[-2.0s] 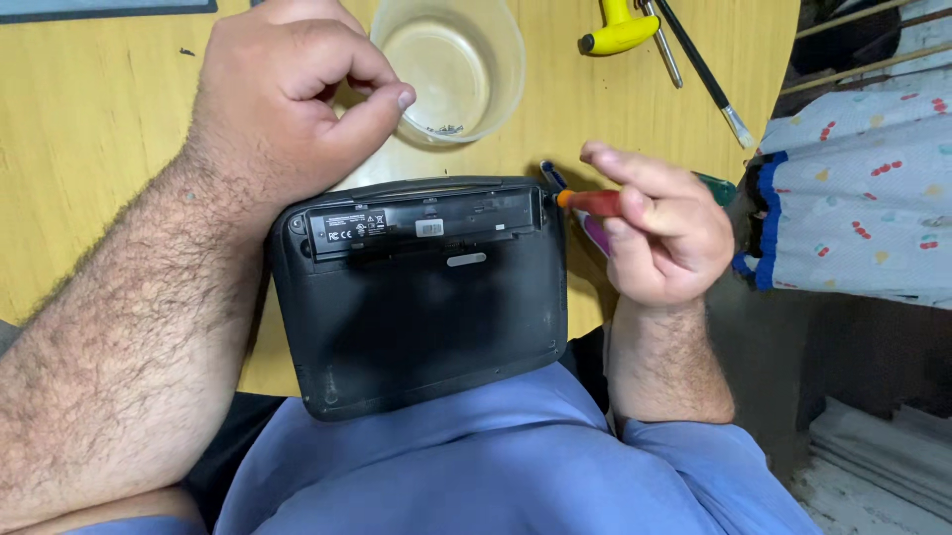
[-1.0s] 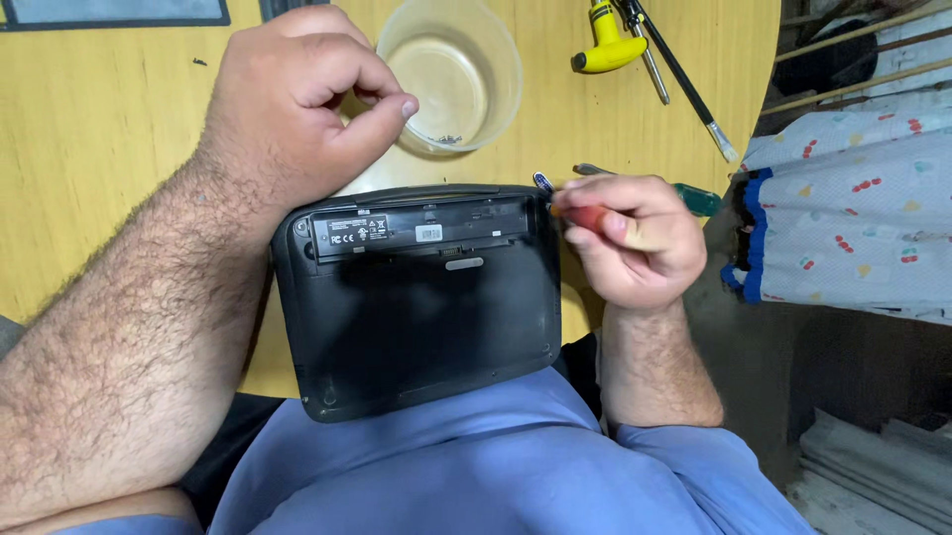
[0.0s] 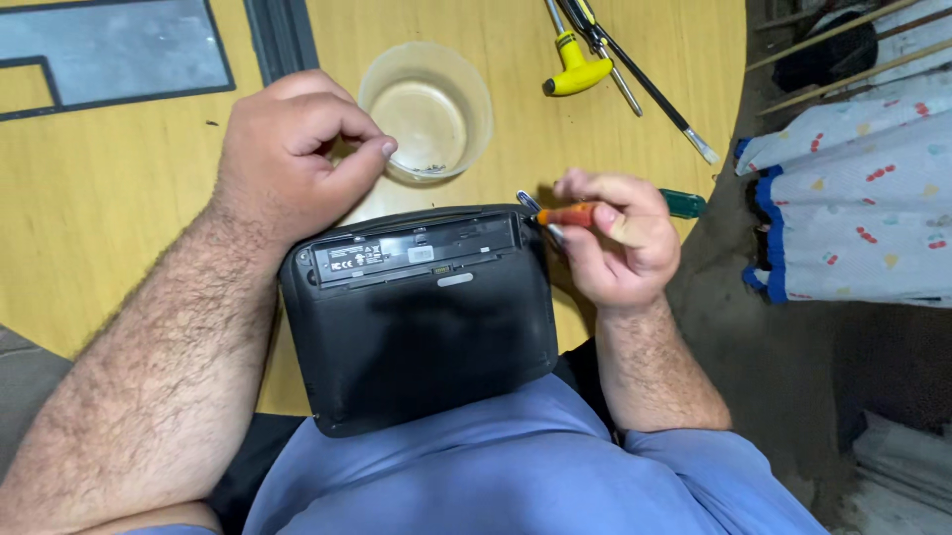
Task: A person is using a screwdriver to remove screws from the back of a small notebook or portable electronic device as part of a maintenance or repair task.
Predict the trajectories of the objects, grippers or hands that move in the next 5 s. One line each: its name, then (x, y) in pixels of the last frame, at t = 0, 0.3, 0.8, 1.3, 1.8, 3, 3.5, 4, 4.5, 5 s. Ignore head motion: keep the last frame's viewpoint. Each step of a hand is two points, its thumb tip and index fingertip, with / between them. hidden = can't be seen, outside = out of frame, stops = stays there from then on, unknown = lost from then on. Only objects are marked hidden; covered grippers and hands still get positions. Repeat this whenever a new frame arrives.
red and orange screwdriver: (571, 215) (569, 222) (568, 213) (576, 200) (563, 210) (566, 212) (567, 207) (563, 220) (569, 213) (518, 188)
clear plastic tub: (425, 113) (425, 113) (425, 113) (425, 113) (425, 113) (425, 113) (421, 117) (428, 128) (434, 141) (439, 149)
left hand: (390, 136)/(374, 145) (393, 139)/(375, 149) (394, 139)/(375, 148) (395, 137)/(377, 149) (396, 139)/(378, 149) (387, 133)/(369, 118) (408, 178)/(382, 99) (413, 191)/(394, 104) (418, 202)/(414, 84) (428, 208)/(429, 102)
right hand: (561, 222)/(594, 217) (555, 230)/(587, 228) (572, 223)/(597, 211) (571, 209)/(599, 205) (552, 224)/(575, 207) (578, 230)/(588, 216) (560, 219)/(593, 213) (568, 229)/(586, 225) (572, 227)/(602, 213) (546, 207)/(574, 190)

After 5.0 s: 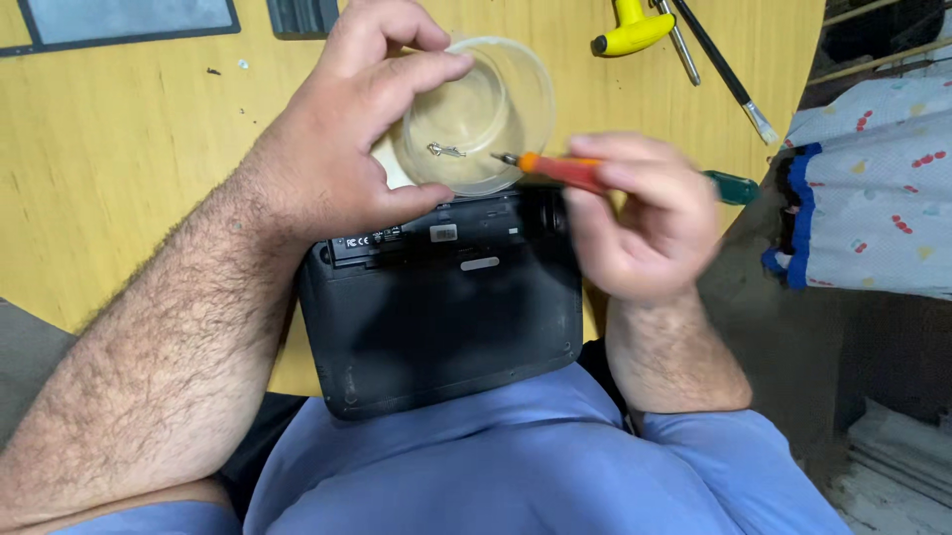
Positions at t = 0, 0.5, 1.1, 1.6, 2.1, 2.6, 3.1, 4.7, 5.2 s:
red and orange screwdriver: (565, 169) (537, 154) (568, 183) (565, 184) (541, 202) (559, 204) (372, 225) (333, 213) (297, 201)
clear plastic tub: (473, 116) (468, 100) (485, 65) stops
left hand: (458, 184)/(469, 60) (451, 176)/(455, 50) (481, 179)/(455, 140) (477, 158)/(456, 164) (462, 154)/(447, 177) (445, 181)/(436, 127) outside/(314, 27) unknown
right hand: (594, 193)/(632, 176) (542, 170)/(564, 152) (603, 214)/(662, 199) (601, 215)/(661, 200) (566, 247)/(595, 201) (571, 221)/(611, 166) (390, 246)/(389, 194) (340, 229)/(384, 195) (350, 173)/(289, 188)

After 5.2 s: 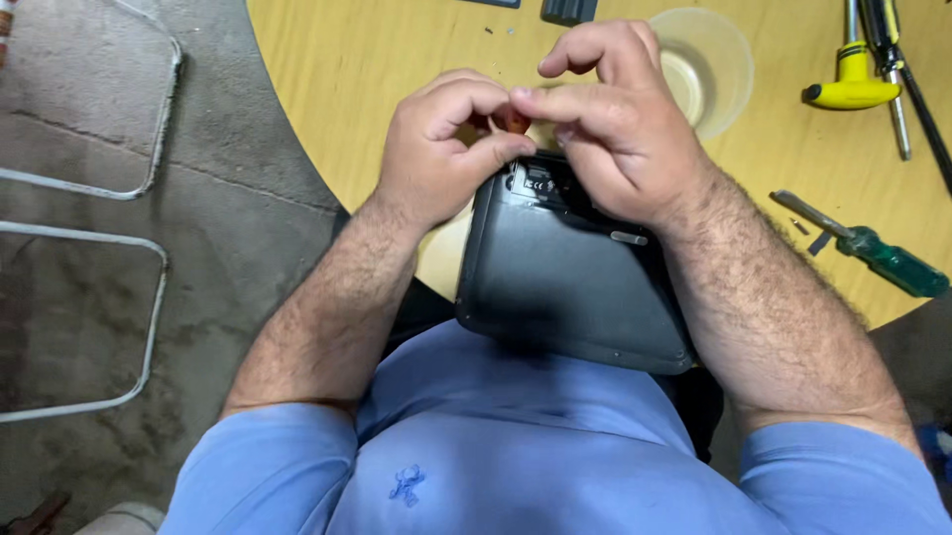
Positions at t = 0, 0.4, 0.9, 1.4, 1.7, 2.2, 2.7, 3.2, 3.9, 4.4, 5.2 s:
red and orange screwdriver: (510, 120) (515, 126) (510, 137) (527, 145) (540, 134) (531, 139) (531, 149) (528, 152) (518, 145) (511, 149) (653, 89)
left hand: (541, 141)/(510, 120) (546, 165)/(518, 121) (536, 153)/(517, 145) (530, 151)/(535, 149) (546, 167)/(522, 142) (538, 161)/(532, 147) (535, 154)/(536, 152) (532, 156)/(534, 151) (539, 178)/(529, 143) (538, 165)/(501, 155) (546, 179)/(526, 154)
right hand: (556, 112)/(516, 102) (563, 121)/(517, 99) (551, 136)/(510, 123) (537, 141)/(524, 124) (521, 147)/(566, 131) (520, 145)/(556, 136) (538, 151)/(521, 135) (537, 142)/(524, 136) (510, 147)/(519, 131) (502, 153)/(508, 133) (657, 98)/(682, 63)

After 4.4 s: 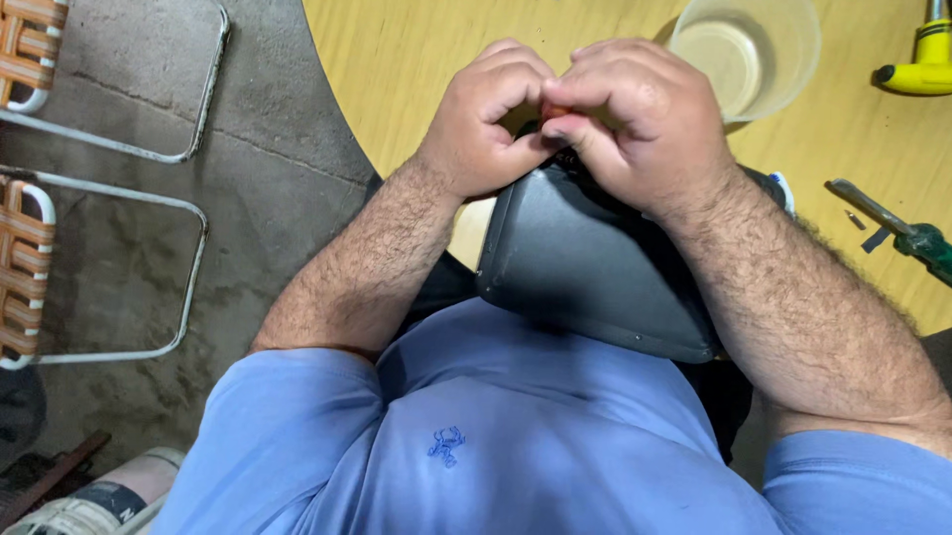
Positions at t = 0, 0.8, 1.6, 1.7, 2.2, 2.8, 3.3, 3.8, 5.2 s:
red and orange screwdriver: (552, 113) (712, 47) (744, 52) (760, 44) (824, 55) (806, 66) (818, 66) (805, 62) (839, 29)
black netbook: (599, 253) (617, 240) stops
left hand: (579, 131)/(541, 120) (585, 150)/(566, 121) (574, 135)/(568, 121) (573, 134)/(568, 120) (653, 140)/(659, 90) (666, 119)/(661, 113) (647, 101)/(659, 91) (529, 14)/(536, 8) (655, 56)/outside
right hand: (542, 117)/(550, 96) (715, 58)/(748, 18) (756, 36)/(787, 1) (775, 24)/outside (903, 23)/outside (866, 50)/(911, 16) (886, 52)/(940, 16) (860, 55)/(923, 22) outside

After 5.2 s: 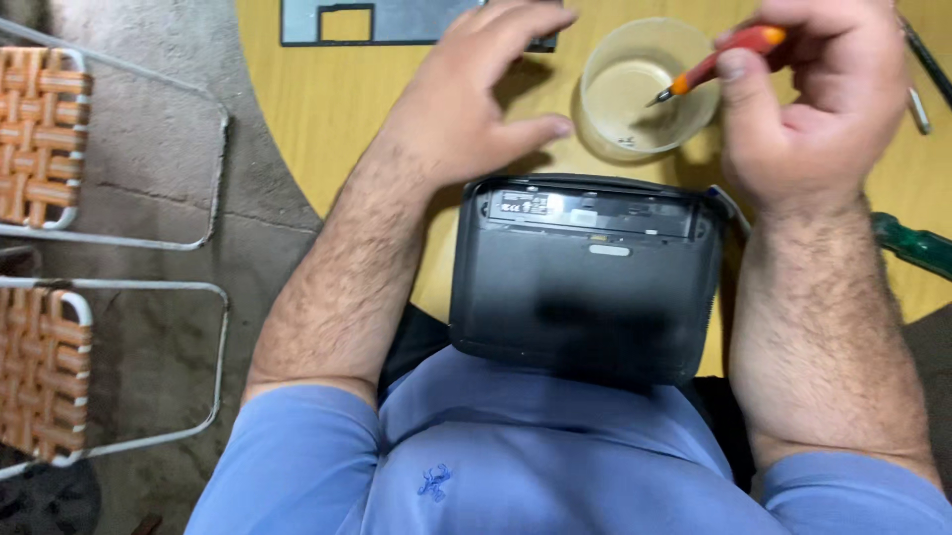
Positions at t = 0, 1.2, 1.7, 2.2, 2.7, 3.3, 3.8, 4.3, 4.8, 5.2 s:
red and orange screwdriver: (711, 65) (669, 109) (721, 70) (745, 60) (735, 58) (685, 81) (637, 97) (656, 81) stops
left hand: (560, 112)/(559, 16) (607, 190)/(642, 46) (608, 165)/(629, 49) (615, 95)/(631, 81) (629, 99)/(618, 100) (575, 62)/(582, 49) (554, 51)/(562, 44) (560, 53)/(565, 30) (559, 48)/(565, 35) (568, 49)/(576, 41)
right hand: (747, 33)/(781, 17) (667, 111)/(678, 82) (735, 53)/(769, 29) (809, 43)/(863, 9) (801, 53)/(859, 12) (738, 112)/(810, 85) (644, 119)/(703, 121) (659, 100)/(712, 107) stops

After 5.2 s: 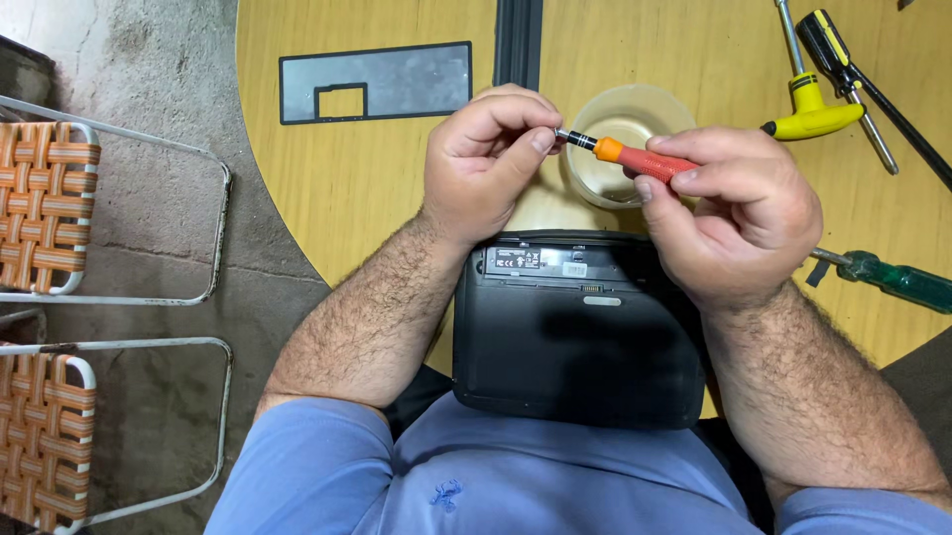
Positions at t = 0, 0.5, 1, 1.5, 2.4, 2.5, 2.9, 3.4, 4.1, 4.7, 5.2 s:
red and orange screwdriver: (634, 158) (636, 152) (647, 155) (663, 165) (650, 172) (648, 178) (660, 171) (832, 206) (777, 452) (740, 439) (707, 433)
black netbook: (579, 328) (579, 328) (579, 328) (579, 328) (579, 328) (579, 328) (579, 328) (579, 328) (561, 307) stops
left hand: (549, 130)/(556, 123) (560, 134)/(554, 111) (562, 127)/(570, 118) (571, 141)/(579, 139) (595, 169)/(595, 166) (594, 167)/(593, 163) (600, 170)/(600, 144) (596, 194)/(594, 134) (619, 415)/(632, 406) (614, 409)/(629, 401) (611, 411)/(631, 401)
right hand: (638, 170)/(687, 183) (639, 163)/(686, 176) (649, 162)/(695, 177) (660, 180)/(727, 162) (664, 191)/(679, 144) (655, 188)/(668, 150) (662, 184)/(695, 152) (858, 235)/(947, 175) (782, 472)/(828, 456) (731, 451)/(766, 437) (716, 454)/(717, 428)

